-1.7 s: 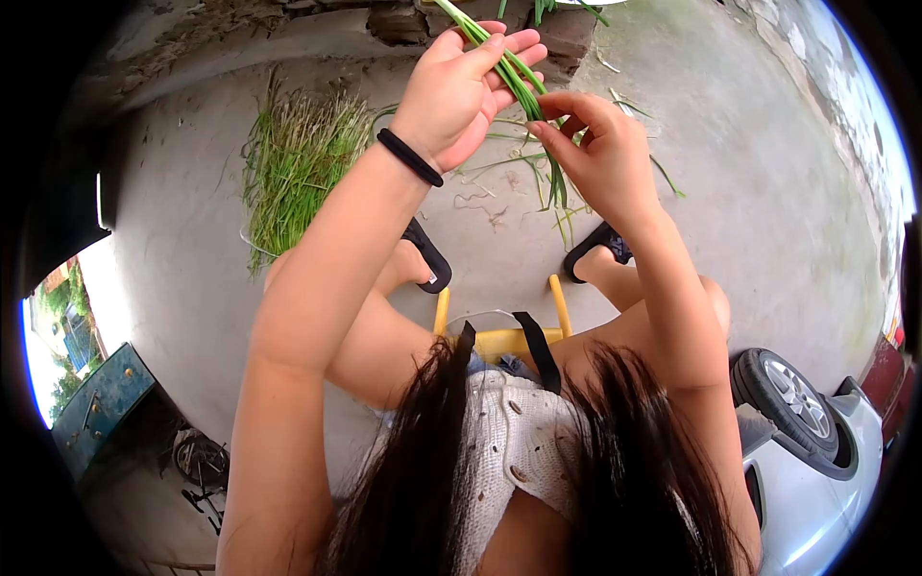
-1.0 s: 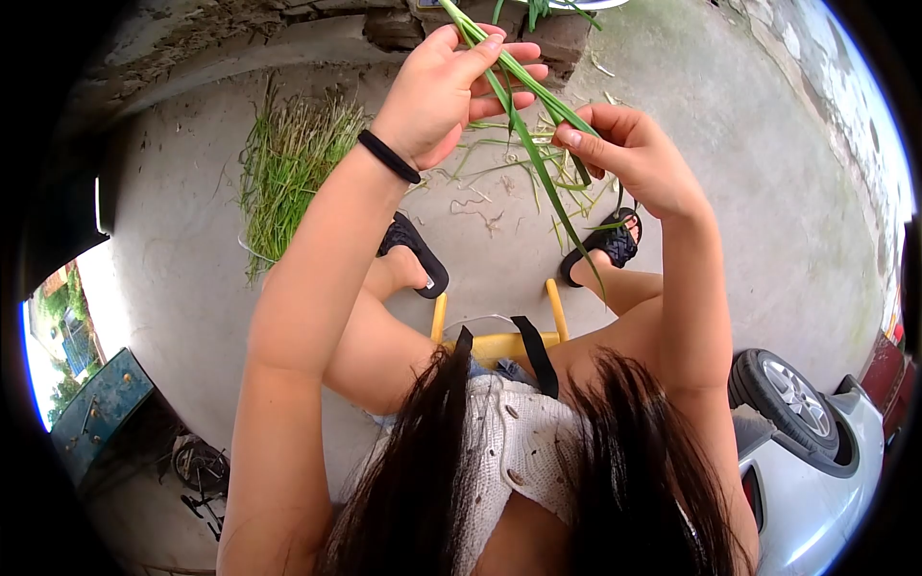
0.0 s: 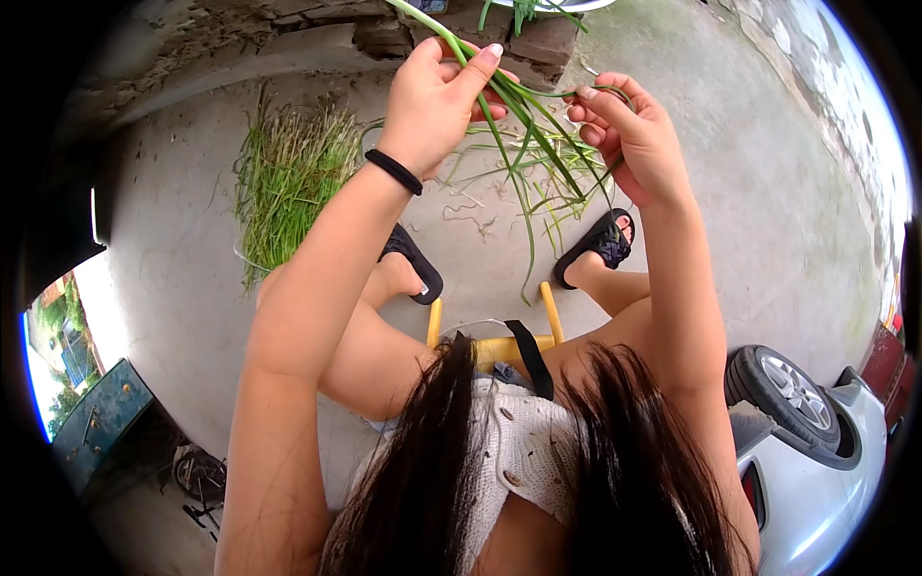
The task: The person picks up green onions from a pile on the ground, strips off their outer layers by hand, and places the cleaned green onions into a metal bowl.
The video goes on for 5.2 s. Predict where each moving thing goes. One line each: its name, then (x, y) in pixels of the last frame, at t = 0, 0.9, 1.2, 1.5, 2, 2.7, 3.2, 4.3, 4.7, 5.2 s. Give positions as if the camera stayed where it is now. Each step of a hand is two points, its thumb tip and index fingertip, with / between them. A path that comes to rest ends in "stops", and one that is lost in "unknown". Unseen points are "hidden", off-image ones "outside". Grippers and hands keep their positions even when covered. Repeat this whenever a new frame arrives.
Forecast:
green onion: (497, 79) (503, 82) (486, 72) (478, 63) (458, 56) (457, 51) (424, 31) outside hidden hidden
green onion: hidden hidden hidden hidden hidden (457, 128) (457, 128) (457, 128) (457, 128) (481, 139)
left hand: (497, 49)/(488, 59) (505, 48)/(492, 55) (485, 40)/(474, 49) (468, 27)/(463, 31) (432, 19)/(427, 25) (435, 17)/(433, 24) (386, 7)/(392, 15) outside (464, 117)/(457, 117) (469, 138)/(470, 132)
right hand: (590, 90)/(590, 86) (563, 100)/(566, 99) (639, 83)/(636, 82) (590, 129)/(569, 131) (605, 116)/(594, 101) (569, 121)/(552, 107) (587, 116)/(586, 98) (617, 141)/(626, 110) (618, 193)/(631, 195) (611, 176)/(611, 148)

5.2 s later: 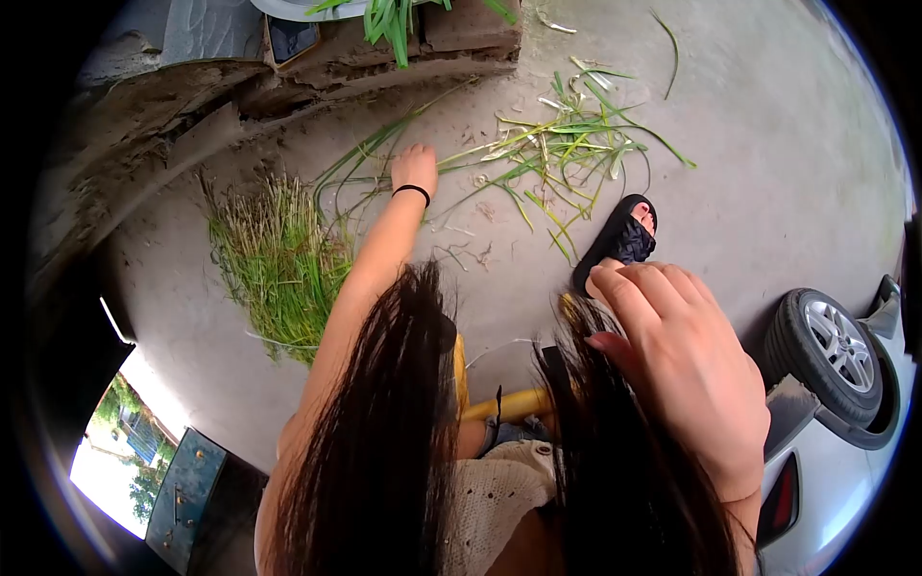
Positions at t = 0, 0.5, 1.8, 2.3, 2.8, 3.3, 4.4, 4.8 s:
green onion: (444, 163) (432, 343) (493, 444) (498, 471) (493, 517) (493, 535) (486, 446) (470, 427)
left hand: (429, 167)/(428, 157) (427, 340)/(431, 304) (497, 422)/(511, 393) (495, 422)/(536, 403) (487, 464)/(524, 477) (494, 481)/(527, 488) (482, 417)/(492, 413) (484, 398)/(476, 381)
right hand: (614, 337)/(614, 282) (743, 327)/(744, 292) unknown

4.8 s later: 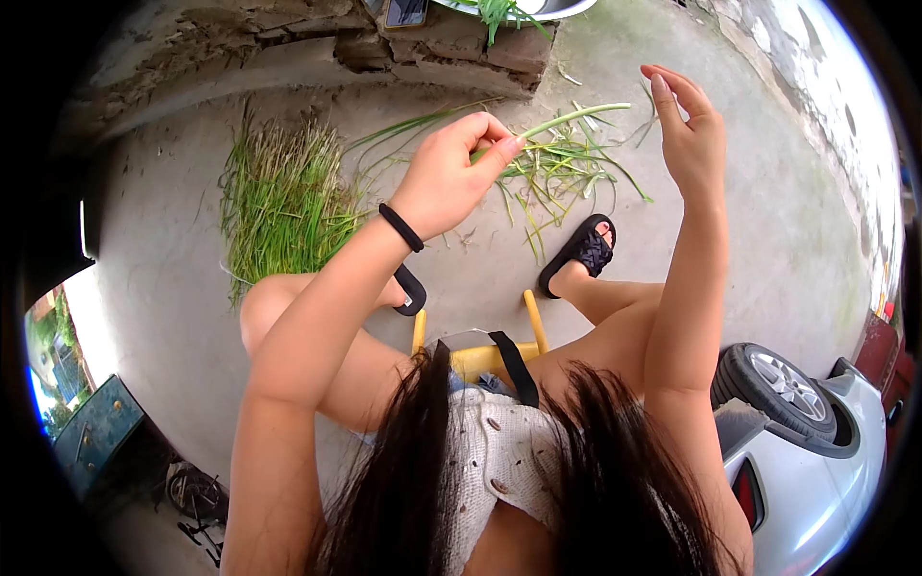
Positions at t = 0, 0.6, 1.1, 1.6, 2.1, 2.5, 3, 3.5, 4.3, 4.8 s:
green onion: (511, 141) (486, 108) (426, 109) (432, 125) (420, 118) (409, 118) (383, 115) (336, 118) (513, 6) hidden
green onion: hidden hidden hidden hidden hidden hidden hidden hidden (543, 136) (525, 157)
left hand: (516, 143)/(507, 152) (480, 113)/(487, 130) (385, 46)/(414, 52) (397, 51)/(425, 62) (372, 49)/(387, 53) (354, 41)/(364, 45) (296, 50)/(309, 48) (245, 74)/(261, 68) outside (543, 163)/(548, 157)
right hand: (650, 87)/(642, 75) (703, 74)/(690, 85) (496, 130)/(463, 139) (478, 157)/(455, 159) (474, 172)/(456, 165) (476, 188)/(462, 193) (473, 170)/(442, 184) (492, 203)/(478, 216) (520, 255)/(520, 246) (568, 276)/(579, 273)

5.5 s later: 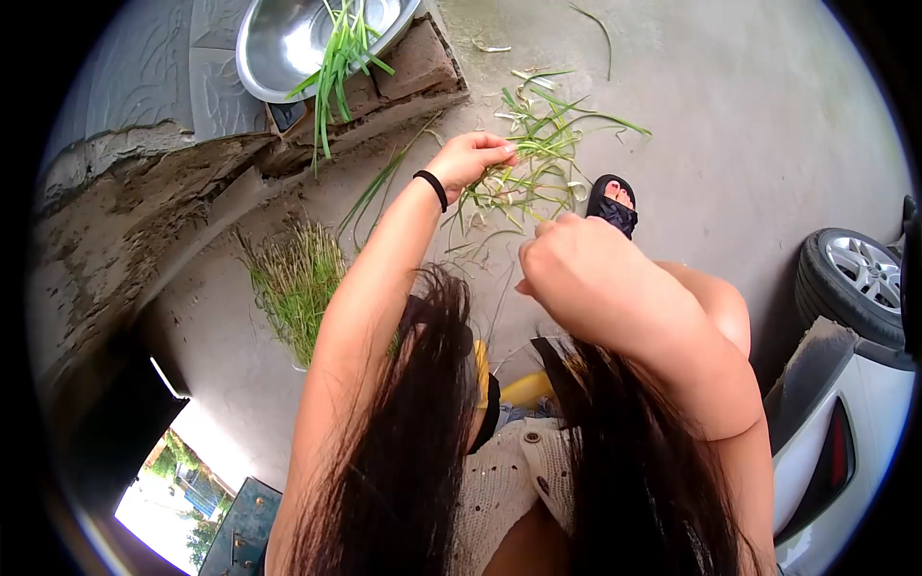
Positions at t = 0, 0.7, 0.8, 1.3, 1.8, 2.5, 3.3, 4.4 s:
green onion: (497, 156) (395, 336) (400, 323) (356, 310) (370, 320) (363, 316) (351, 362) (392, 321)
left hand: (513, 150)/(513, 151) (393, 298)/(427, 291) (400, 284)/(439, 274) (382, 265)/(413, 270) (378, 283)/(413, 297) (369, 264)/(421, 264) (351, 282)/(396, 332) (404, 290)/(433, 315)
right hand: (537, 282)/(562, 273) (404, 311)/(376, 275) (399, 283)/(393, 266) (386, 188)/(419, 181) outside (367, 251)/(393, 224) (372, 267)/(374, 265) outside/(525, 7)

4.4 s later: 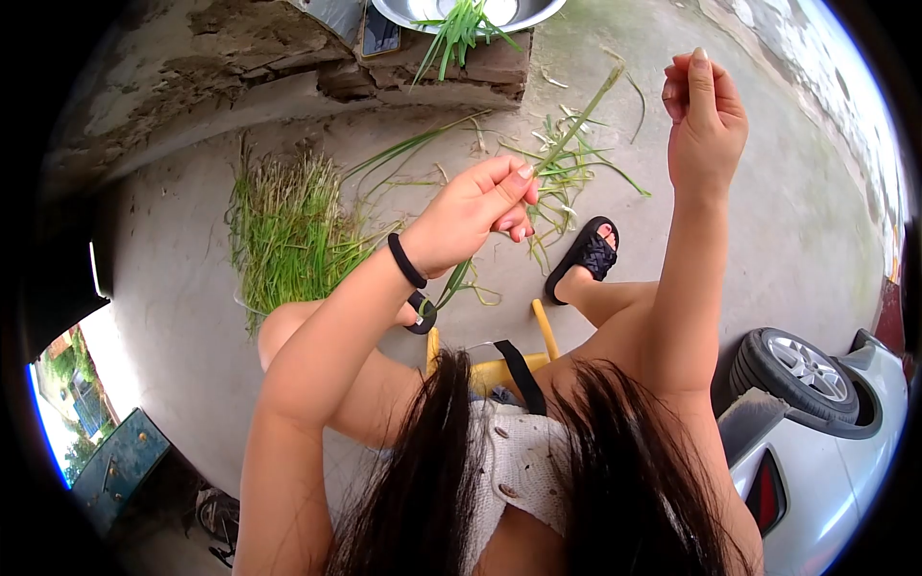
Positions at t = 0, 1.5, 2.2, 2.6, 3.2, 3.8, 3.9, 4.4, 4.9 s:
green onion: (536, 170) (530, 171) (463, 147) (442, 133) (416, 150) (382, 137) (376, 131) (448, 23) hidden
left hand: (527, 168)/(531, 201) (526, 156)/(531, 197) (447, 100)/(471, 123) (407, 80)/(434, 89) (365, 78)/(385, 83) (327, 75)/(349, 76) (319, 72)/(343, 70) outside (418, 151)/(417, 138)
right hand: (704, 58)/(679, 60) (625, 69)/(629, 89) (587, 80)/(577, 75) (474, 163)/(464, 149) (491, 153)/(478, 132) (472, 204)/(456, 215) (492, 201)/(474, 194) (530, 202)/(523, 190) (514, 233)/(528, 227)

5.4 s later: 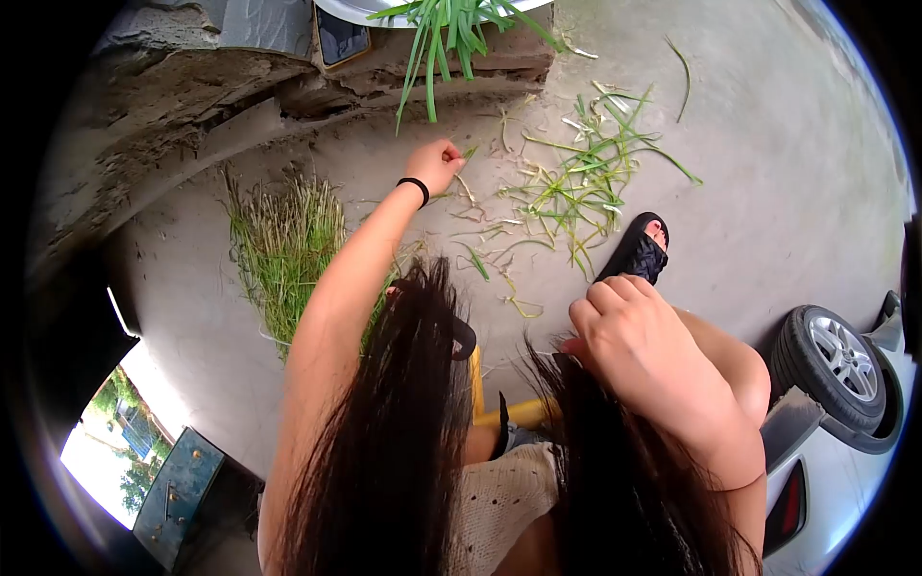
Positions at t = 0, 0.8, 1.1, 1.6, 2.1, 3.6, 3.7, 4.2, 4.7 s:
green onion: (458, 157) (593, 435) (570, 423) (587, 422) (559, 422) (601, 448) (604, 436) (607, 470) (587, 442)
left hand: (460, 162)/(454, 159) (568, 357)/(563, 338) (560, 374)/(564, 374) (565, 360)/(584, 367) (566, 359)/(586, 381) (585, 375)/(597, 392) (592, 370)/(601, 392) (584, 378)/(585, 428) (575, 379)/(597, 414)
right hand: (595, 333)/(602, 330) (606, 365)/(606, 340) (725, 231)/(734, 209) (604, 344)/(602, 298) (585, 333)/(577, 313) (780, 234)/(736, 218) (747, 231)/(711, 207) (772, 273)/(729, 222) (824, 191)/(800, 162)

